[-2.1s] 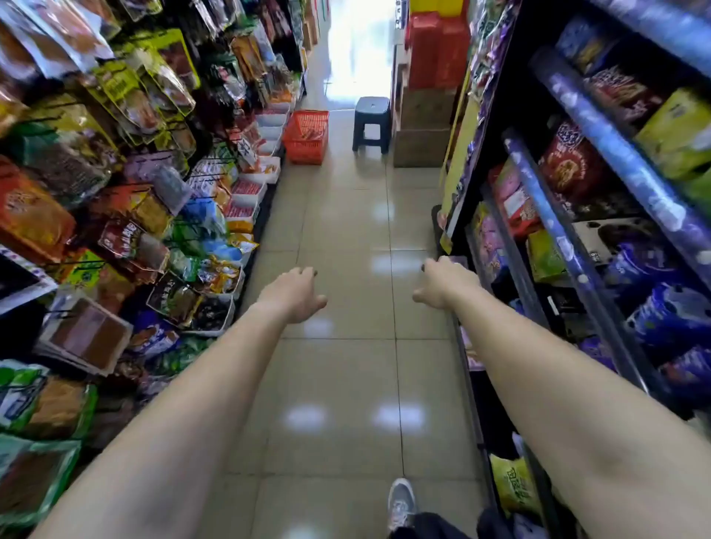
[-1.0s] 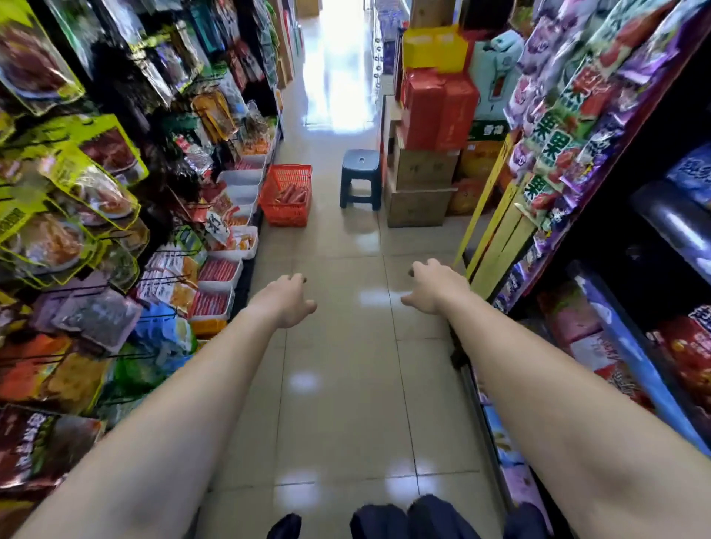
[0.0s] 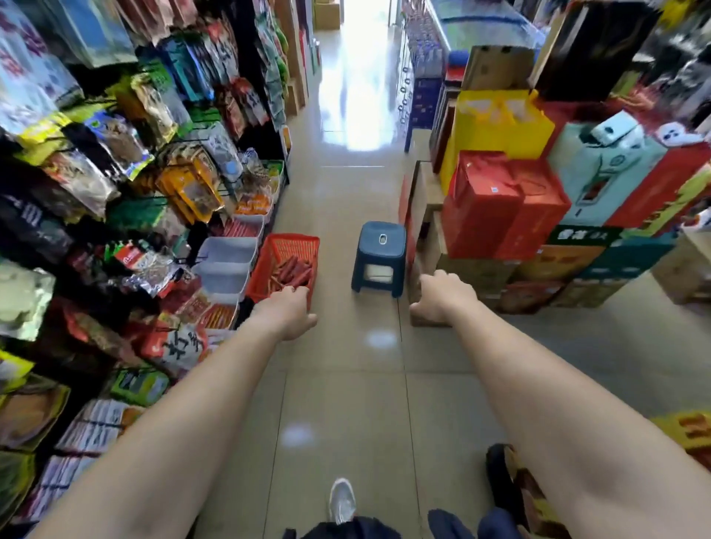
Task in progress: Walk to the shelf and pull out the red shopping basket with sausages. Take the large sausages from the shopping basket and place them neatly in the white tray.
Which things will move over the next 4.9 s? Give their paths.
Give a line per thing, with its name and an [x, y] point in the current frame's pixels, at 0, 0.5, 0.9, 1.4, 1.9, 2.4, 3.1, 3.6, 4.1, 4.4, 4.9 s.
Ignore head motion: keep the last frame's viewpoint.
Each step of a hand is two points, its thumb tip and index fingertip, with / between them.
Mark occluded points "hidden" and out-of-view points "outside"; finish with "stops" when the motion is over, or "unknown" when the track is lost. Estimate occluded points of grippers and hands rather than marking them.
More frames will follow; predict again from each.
left hand: [317, 314]/[304, 295] [330, 189]/[320, 181] [336, 130]/[327, 126] [313, 87]/[306, 85] [295, 69]/[288, 70] [275, 77]/[263, 84] [253, 131]/[239, 141] [267, 190]/[265, 201] [294, 252]/[290, 260] [303, 249]/[299, 256] [297, 253]/[293, 259]
right hand: [411, 306]/[423, 288] [387, 186]/[396, 177] [388, 128]/[395, 125] [355, 87]/[362, 87] [328, 68]/[334, 68] [292, 70]/[292, 74] [255, 114]/[250, 117] [269, 171]/[265, 175] [296, 239]/[285, 240] [300, 227]/[292, 230] [293, 240]/[287, 241]

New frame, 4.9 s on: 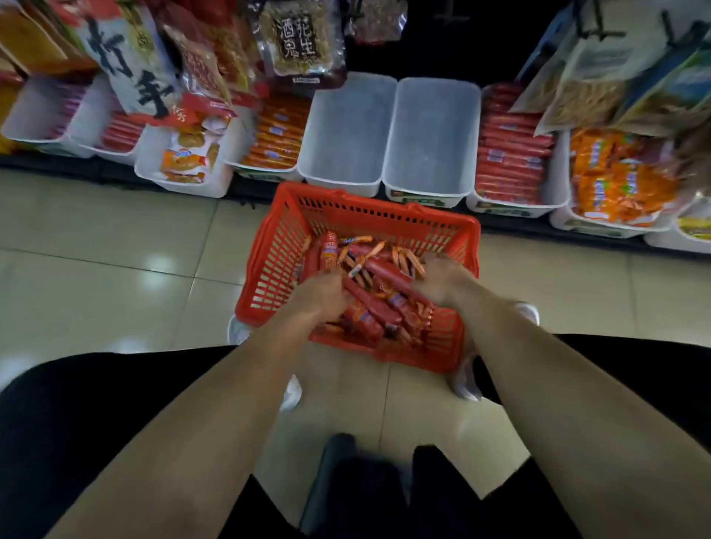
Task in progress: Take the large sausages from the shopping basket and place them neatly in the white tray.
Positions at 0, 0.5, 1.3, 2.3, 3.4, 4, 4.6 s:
large red sausage: [396, 278] [387, 271] [380, 225] [328, 155] [345, 151] stops
large red sausage: [362, 319] [360, 311] [305, 230] [275, 154] [371, 154] stops
left hand: [353, 295]/[344, 283] [355, 315]/[359, 290] [301, 250]/[290, 231] [284, 177]/[275, 170] [332, 171]/[331, 166] [338, 287]/[334, 276] [368, 276]/[360, 257]
right hand: [400, 282]/[422, 268] [393, 287]/[408, 267] [386, 250]/[395, 235] [330, 160]/[335, 163] [392, 174]/[391, 165] [382, 286]/[390, 276] [408, 284]/[428, 256]

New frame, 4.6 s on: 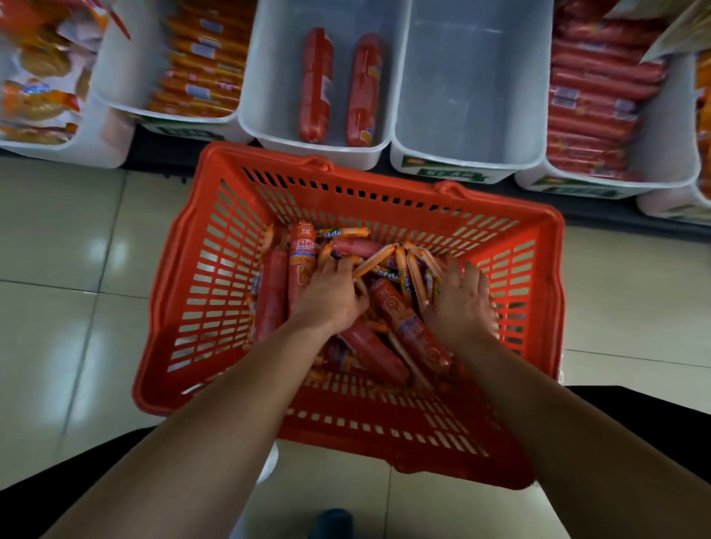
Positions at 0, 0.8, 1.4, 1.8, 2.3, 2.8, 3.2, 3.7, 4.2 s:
bunch of small orange sausages: [422, 278] [420, 273] [416, 280] [416, 277] [424, 286] [429, 282] [472, 227] [620, 22] [470, 30]
bunch of small orange sausages: [370, 263] [374, 262] [376, 269] [379, 273] [384, 282] [375, 267] [350, 243] [314, 125] [304, 113]
left hand: [365, 295]/[351, 262] [372, 276]/[347, 253] [376, 280]/[356, 252] [382, 287]/[355, 249] [386, 287]/[383, 264] [385, 265]/[377, 277] [365, 222]/[357, 231] [343, 100]/[325, 103] [318, 103]/[310, 101]
right hand: [426, 304]/[455, 260] [409, 293]/[442, 275] [405, 295]/[421, 273] [402, 298]/[415, 280] [411, 297]/[421, 275] [413, 300]/[423, 278] [431, 250]/[445, 223] [528, 82]/[558, 47] [446, 76]/[461, 45]

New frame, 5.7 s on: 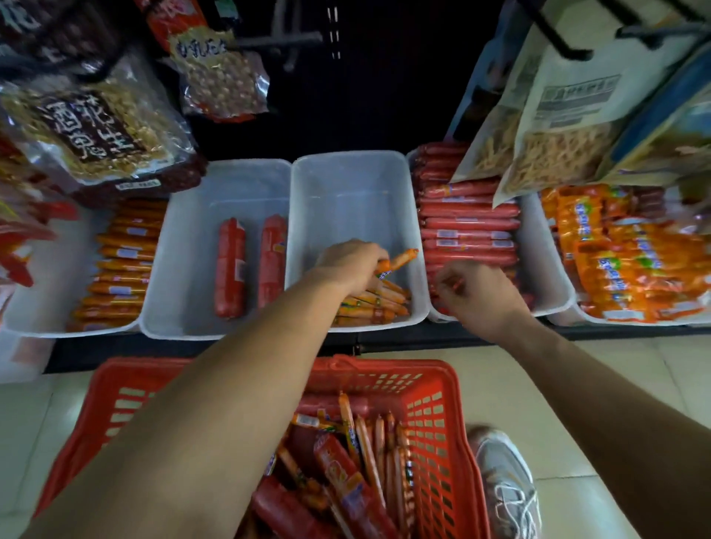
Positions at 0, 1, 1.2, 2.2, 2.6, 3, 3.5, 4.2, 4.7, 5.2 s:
large red sausage: [291, 515] [291, 515] [291, 515] [291, 515] [291, 515] outside outside [46, 355] [146, 285] [190, 261]
large red sausage with printed label: [352, 486] [352, 486] [352, 486] [352, 486] [352, 486] [347, 489] [348, 489] [262, 269] [215, 267] [215, 267]
bunch of small orange sausages: [380, 268] [360, 283] [365, 286] [357, 274] stops
left hand: [384, 281]/[376, 274] [367, 308]/[379, 270] [375, 295]/[379, 261] [240, 487]/[242, 472] [293, 512]/[289, 472] outside/[306, 512] outside [28, 408]/[30, 420] [141, 304]/[130, 322] [211, 292]/[187, 279]
right hand: [442, 289]/[433, 290] [418, 299]/[428, 284] [418, 298]/[429, 284] [327, 461]/[340, 401] [338, 505]/[366, 472] [342, 517]/[361, 473] [335, 523]/[358, 510] [215, 306]/[257, 290] [270, 321]/[283, 322] [319, 323]/[325, 308]

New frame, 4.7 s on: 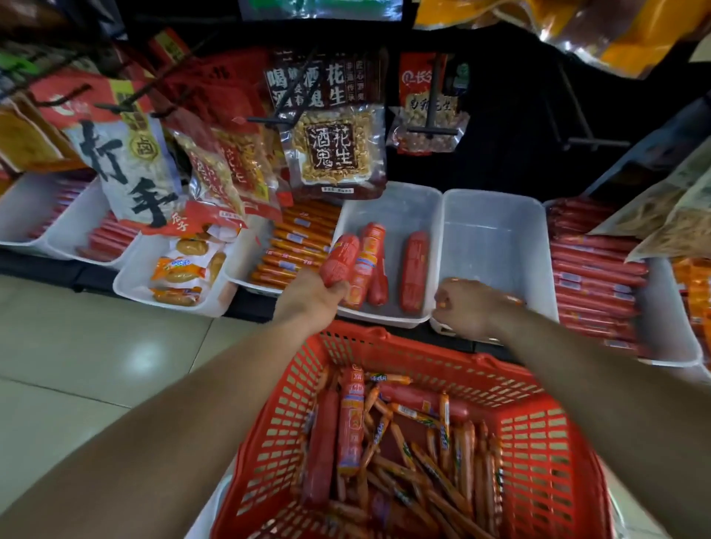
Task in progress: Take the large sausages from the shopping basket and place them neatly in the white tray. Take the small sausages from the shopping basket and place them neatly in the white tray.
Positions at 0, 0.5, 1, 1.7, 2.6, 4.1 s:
large red sausage: [338, 264] [353, 253] [346, 260] stops
bunch of small orange sausages: hidden hidden [474, 457] [474, 457] [451, 458] [449, 442]
bunch of small orange sausages: hidden hidden [399, 474] [399, 474] [410, 462] [383, 408]
left hand: [350, 277]/[328, 289] [380, 280]/[357, 266] [368, 407]/[358, 400] [403, 499]/[393, 441] [432, 472]/[400, 438] [383, 442]/[371, 397]
right hand: [434, 312]/[441, 315] [470, 323]/[469, 313] [436, 403]/[435, 381] [435, 476]/[493, 436] [426, 482]/[471, 463] [434, 464]/[447, 457]

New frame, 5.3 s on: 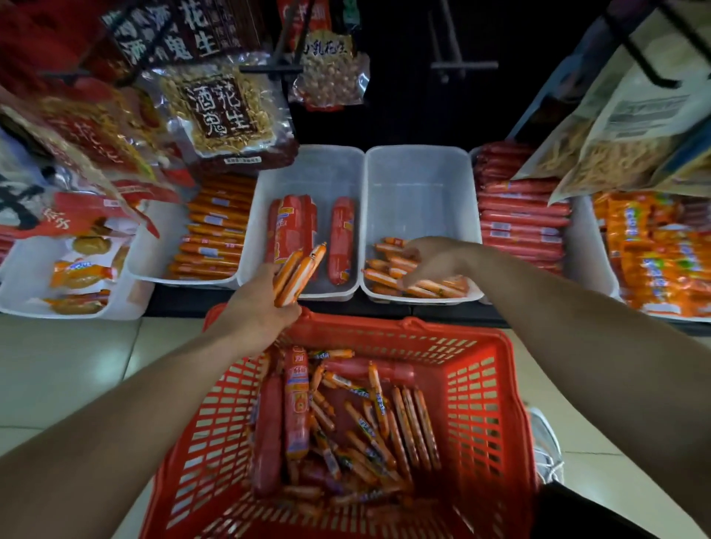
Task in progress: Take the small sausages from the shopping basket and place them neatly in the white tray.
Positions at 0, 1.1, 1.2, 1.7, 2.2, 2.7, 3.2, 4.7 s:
large red sausage with printed label: [297, 403] [297, 403] [297, 403] [297, 403] [297, 403] [297, 403] [305, 391] [190, 326]
large red sausage: [369, 370] [369, 370] [369, 370] [369, 370] [369, 370] [369, 370] [363, 382] [330, 241]
bunch of small orange sausages: [417, 270] [422, 249] [422, 249] [422, 249] [422, 249] [422, 249] [422, 249] hidden
bunch of small orange sausages: [295, 278] [427, 268] [426, 265] [431, 264] [420, 260] [420, 260] [420, 260] hidden
left hand: [300, 302]/[288, 268] [429, 284]/[432, 254] [425, 278]/[428, 244] [419, 277]/[422, 252] [297, 393]/[298, 384] [314, 424]/[289, 383] [313, 414]/[292, 386] [224, 340]/[212, 311]
right hand: [397, 285]/[402, 253] [476, 264]/[468, 258] [474, 266]/[465, 259] [472, 267]/[465, 265] [395, 369]/[395, 349] [384, 403]/[395, 359] [362, 416]/[389, 385] [323, 263]/[351, 253]

